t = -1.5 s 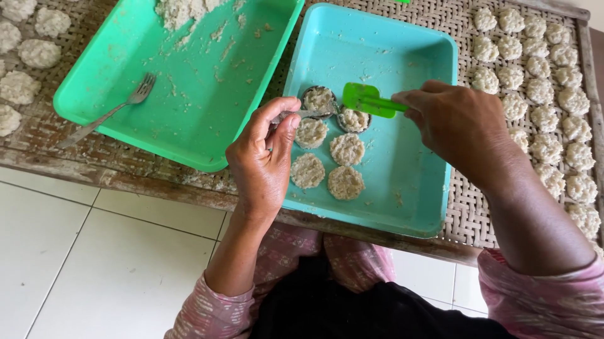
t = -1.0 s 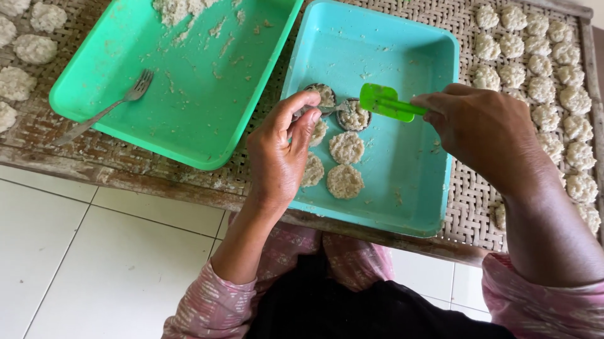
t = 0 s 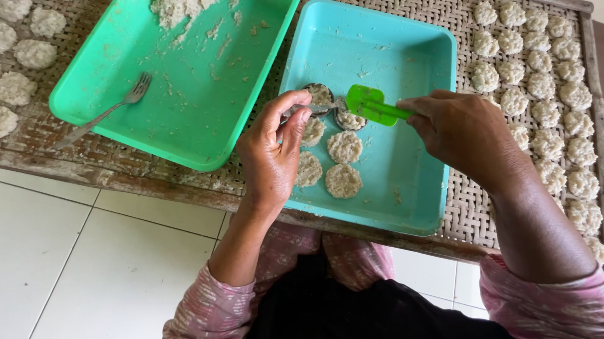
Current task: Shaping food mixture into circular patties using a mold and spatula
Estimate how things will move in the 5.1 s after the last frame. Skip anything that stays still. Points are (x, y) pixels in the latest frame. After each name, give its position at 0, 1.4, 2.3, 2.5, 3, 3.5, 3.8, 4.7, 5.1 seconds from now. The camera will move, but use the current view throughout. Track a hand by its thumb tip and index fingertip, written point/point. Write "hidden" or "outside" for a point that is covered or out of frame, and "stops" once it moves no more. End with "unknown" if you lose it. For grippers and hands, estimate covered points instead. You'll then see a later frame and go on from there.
green plastic spatula: (377, 107) (385, 98) (381, 117) (393, 110) (390, 106) (376, 106) (395, 95) (382, 112) (396, 104)
metal fork: (311, 108) (298, 116) (313, 116) (310, 116) (299, 110) (298, 111) (312, 110) (310, 115) (314, 116)
left hand: (307, 115)/(303, 97) (293, 122)/(285, 104) (308, 122)/(303, 103) (308, 123)/(302, 105) (292, 115)/(284, 96) (292, 116)/(284, 98) (311, 116)/(304, 95) (305, 121)/(299, 101) (311, 124)/(305, 105)
right hand: (415, 117)/(402, 106) (424, 103)/(413, 94) (423, 121)/(410, 114) (434, 115)/(422, 107) (430, 115)/(417, 104) (417, 111)/(404, 102) (438, 102)/(425, 93) (426, 120)/(411, 109) (438, 111)/(426, 102)

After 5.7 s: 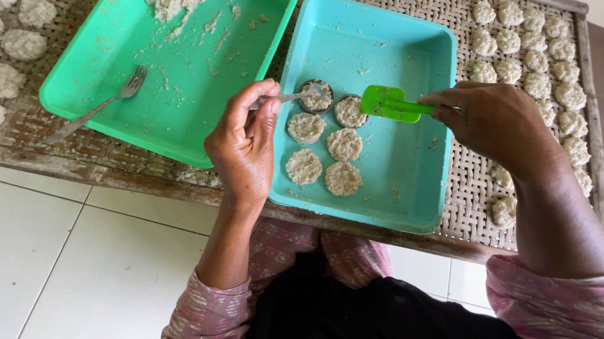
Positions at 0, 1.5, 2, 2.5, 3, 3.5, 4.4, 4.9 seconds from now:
green plastic spatula: (396, 105) (355, 84) (353, 86) (348, 105) (342, 101) (346, 103) (348, 102) (360, 93)
metal fork: (286, 98) (277, 95) (278, 105) (269, 104) (272, 109) (272, 109) stops
left hand: (278, 103)/(267, 83) (285, 99)/(275, 78) (278, 111)/(268, 91) (265, 111)/(253, 91) (268, 112)/(260, 94) (268, 113)/(257, 94) (268, 112)/(254, 92) (266, 110)/(253, 90)
right hand: (440, 109)/(426, 102) (395, 91)/(376, 80) (393, 91)/(374, 81) (389, 111)/(371, 102) (384, 104)/(367, 96) (388, 104)/(373, 98) (388, 108)/(374, 100) (404, 100)/(390, 91)

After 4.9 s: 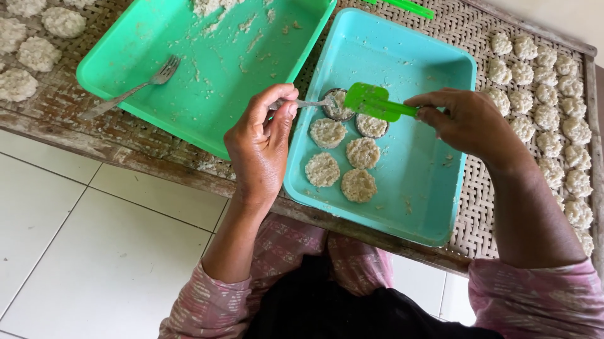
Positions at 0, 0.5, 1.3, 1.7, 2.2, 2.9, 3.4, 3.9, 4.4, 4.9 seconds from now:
green plastic spatula: (379, 104) (377, 89) (367, 108) (367, 119) (378, 96) (381, 107) (427, 114) (434, 78) (323, 84) (234, 73)
metal fork: (299, 104) (302, 107) (280, 99) (277, 97) (281, 99) (312, 105) (340, 110) (340, 112) (312, 93) (281, 73)
left hand: (296, 107)/(288, 86) (298, 110)/(291, 91) (271, 104)/(262, 85) (268, 102)/(257, 83) (271, 103)/(261, 85) (307, 109)/(300, 87) (337, 116)/(334, 96) (336, 114)/(327, 84) (347, 111)/(350, 80) (264, 86)/(249, 67)
right hand: (422, 114)/(409, 104) (418, 103)/(404, 90) (413, 123)/(398, 113) (419, 132)/(401, 124) (421, 107)/(409, 97) (428, 115)/(416, 106) (476, 125)/(464, 116) (491, 108)/(484, 92) (361, 129)/(384, 108) (430, 56)/(427, 36)

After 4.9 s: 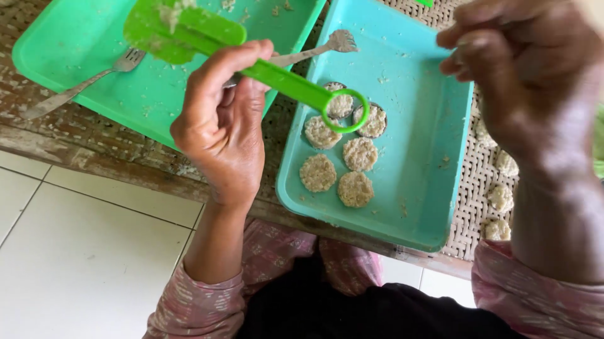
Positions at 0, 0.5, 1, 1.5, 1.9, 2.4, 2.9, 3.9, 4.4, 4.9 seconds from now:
green plastic spatula: (231, 57) (226, 87) (224, 95) (217, 96) (216, 95) (222, 93) (227, 92) (225, 87) (234, 88) (235, 88)
metal fork: (288, 59) (275, 63) (281, 63) (277, 61) (278, 61) (281, 58) (283, 59) (282, 55) (284, 60) (286, 60)
metal ring mold: (336, 100) (336, 100) (336, 100) (327, 95) (325, 88) (329, 86) (337, 79) (330, 58) (334, 62) (334, 62)
left hand: (266, 74)/(252, 51) (257, 99)/(243, 84) (249, 102)/(241, 94) (238, 101)/(227, 96) (241, 104)/(225, 96) (246, 99)/(233, 93) (248, 100)/(238, 90) (245, 93)/(236, 87) (259, 96)/(246, 84) (262, 97)/(248, 84)
right hand: (451, 50)/(451, 27) (351, 123)/(321, 76) (340, 116)/(318, 79) (340, 115)/(321, 81) (345, 110)/(319, 67) (349, 109)/(347, 78) (352, 103)/(349, 91) (359, 60)/(351, 50) (385, 98)/(361, 81) (386, 98)/(359, 94)

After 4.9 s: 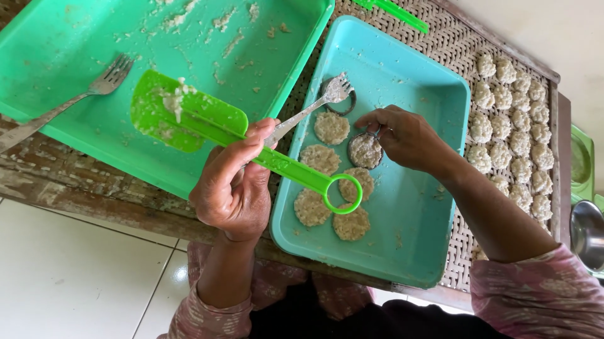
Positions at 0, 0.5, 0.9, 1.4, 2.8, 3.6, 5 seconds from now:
green plastic spatula: (239, 145) (240, 145) (239, 143) (233, 139) (168, 142) outside outside
metal fork: (300, 116) (301, 116) (301, 113) (297, 108) (232, 111) (176, 114) (141, 97)
metal ring mold: (365, 150) (366, 152) (365, 151) (364, 151) (376, 102) stops
left hand: (269, 154)/(256, 142) (268, 152)/(256, 143) (268, 151)/(254, 141) (260, 147)/(250, 139) (205, 149)/(189, 137) (192, 123)/(125, 90) (156, 111)/(97, 81)
right hand: (388, 134)/(360, 127) (390, 136)/(361, 131) (373, 175)/(355, 135) (370, 168)/(344, 133) (390, 85)/(398, 70) (285, 77)/(269, 36) outside

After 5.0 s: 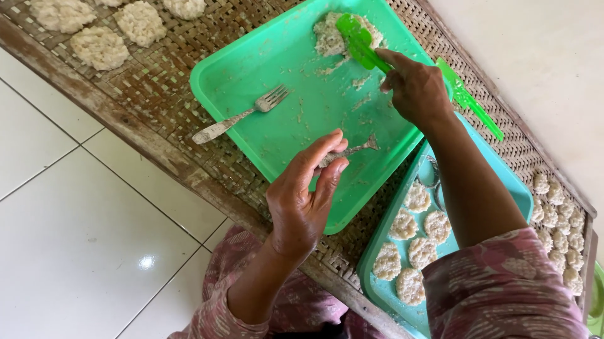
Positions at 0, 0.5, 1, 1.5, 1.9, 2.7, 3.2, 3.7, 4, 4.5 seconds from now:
green plastic spatula: (368, 53) (341, 66) (488, 133) (486, 189) (493, 193) (496, 193) (503, 197) (499, 205) (570, 175) (424, 56)
metal fork: (347, 153) (351, 158) (369, 166) (528, 234) (547, 235) (513, 218) (518, 204) (532, 206) (471, 203) (381, 173)
small lump of white food mixture: (328, 41) (308, 51) (421, 97) (431, 160) (434, 163) (438, 166) (432, 170) stops
left hand: (344, 163)/(331, 133) (349, 169)/(337, 139) (354, 165)/(347, 139) (517, 226)/(543, 213) (553, 232)/(574, 217) (504, 209)/(533, 201) (514, 200)/(540, 190) (518, 197)/(552, 188) (443, 209)/(453, 189) (362, 182)/(360, 160)
right hand: (394, 72)/(380, 49) (365, 84)/(351, 60) (523, 170)/(498, 139) (516, 213)/(505, 192) (524, 213)/(511, 193) (523, 222)/(517, 196) (533, 226)/(524, 203) (523, 233)/(513, 212) (576, 224)/(577, 196) (459, 85)/(444, 61)

